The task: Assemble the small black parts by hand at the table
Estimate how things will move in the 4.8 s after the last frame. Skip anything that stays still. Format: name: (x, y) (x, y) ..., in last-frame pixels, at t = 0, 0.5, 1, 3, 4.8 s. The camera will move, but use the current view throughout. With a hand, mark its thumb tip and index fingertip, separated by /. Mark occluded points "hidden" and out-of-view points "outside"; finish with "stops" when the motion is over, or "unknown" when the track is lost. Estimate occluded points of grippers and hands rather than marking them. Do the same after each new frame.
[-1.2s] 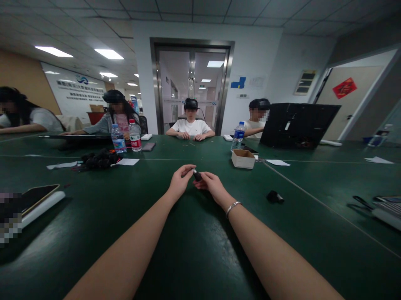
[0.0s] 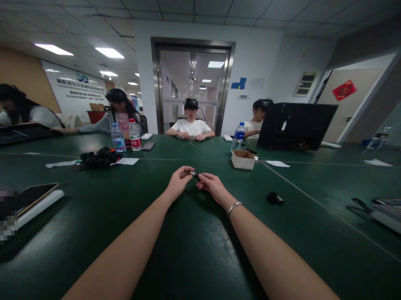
small black part with metal clip: (195, 175) (195, 176) (191, 176) (84, 187) hidden
small black part with metal clip: (274, 199) (274, 199) (274, 199) (274, 199) (225, 189)
left hand: (194, 174)/(193, 170) (191, 169)/(192, 168) (188, 165)/(193, 172) (91, 186)/(83, 192) unknown
right hand: (198, 175)/(197, 178) (197, 174)/(195, 178) (189, 178)/(189, 190) (134, 235)/(109, 259) (219, 190)/(222, 187)

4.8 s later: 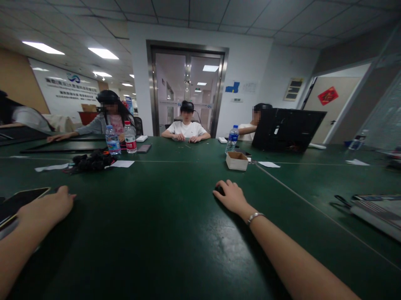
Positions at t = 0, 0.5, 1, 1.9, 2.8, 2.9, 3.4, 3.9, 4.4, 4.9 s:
small black part with metal clip: (220, 190) (186, 188) (187, 188) (198, 181) stops
right hand: (214, 191)/(217, 188) (181, 191)/(184, 188) (179, 192)/(182, 189) (193, 178)/(192, 176) (199, 187)/(195, 179) (199, 187)/(195, 178) (200, 179)/(199, 175) stops

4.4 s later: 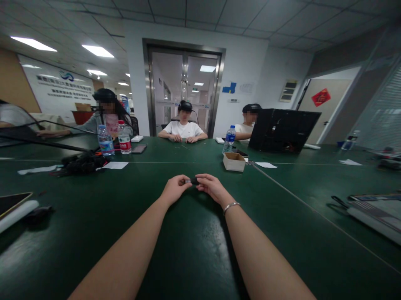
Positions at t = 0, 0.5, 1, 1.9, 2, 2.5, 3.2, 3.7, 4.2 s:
left hand: (191, 184)/(190, 181) (189, 178)/(189, 185) (189, 179)/(189, 182) (190, 179)/(187, 179) (187, 176)/(188, 187) (192, 183)/(188, 179) (190, 183)/(188, 180) (190, 179)/(189, 186) (190, 180)/(189, 184)

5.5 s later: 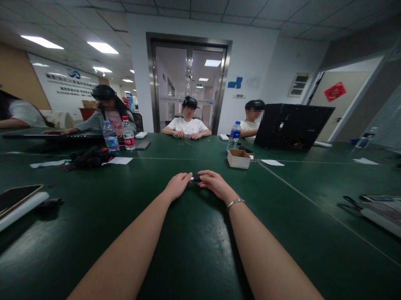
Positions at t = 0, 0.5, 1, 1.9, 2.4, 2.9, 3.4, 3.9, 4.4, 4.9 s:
small black part with metal clip: (49, 205) (49, 205) (49, 205) (49, 205) hidden hidden hidden (181, 181) stops
small black part with metal clip: (195, 179) (194, 180) (192, 181) (197, 181) (236, 187) (281, 194) (278, 195) (275, 197) (272, 198) (271, 198)
left hand: (191, 173)/(190, 183) (190, 173)/(188, 185) (187, 171)/(184, 185) (179, 175)/(174, 185) unknown
right hand: (200, 178)/(199, 174) (193, 183)/(198, 178) (190, 185)/(189, 181) (192, 183)/(194, 181) (241, 183)/(241, 186) (280, 177)/(274, 188) (274, 180)/(273, 187) unknown

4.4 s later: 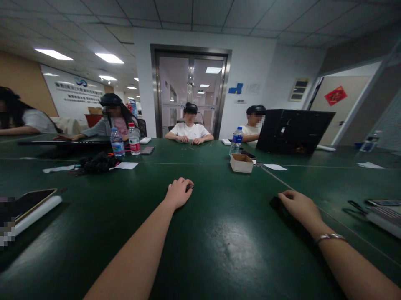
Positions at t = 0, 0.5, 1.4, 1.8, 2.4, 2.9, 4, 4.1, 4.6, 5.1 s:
small black part with metal clip: (188, 187) (188, 187) (191, 176) (194, 178) (196, 181) (197, 181) (198, 182) (199, 182) (196, 182) (193, 180)
left hand: (192, 189)/(194, 187) (192, 189)/(194, 187) (192, 170)/(194, 172) (193, 172)/(195, 174) (190, 173)/(191, 173) (193, 176)/(191, 175) (195, 178)/(193, 180) (195, 178)/(192, 182) (193, 178)/(191, 182) (194, 182)/(193, 178)
right hand: (278, 194)/(279, 198) (278, 194)/(278, 199) (188, 182)/(190, 184) (189, 184)/(191, 182) (195, 185)/(195, 182) (196, 185)/(195, 181) (197, 186)/(197, 180) (196, 186)/(196, 181) (193, 185)/(194, 181) (197, 179)/(196, 180)

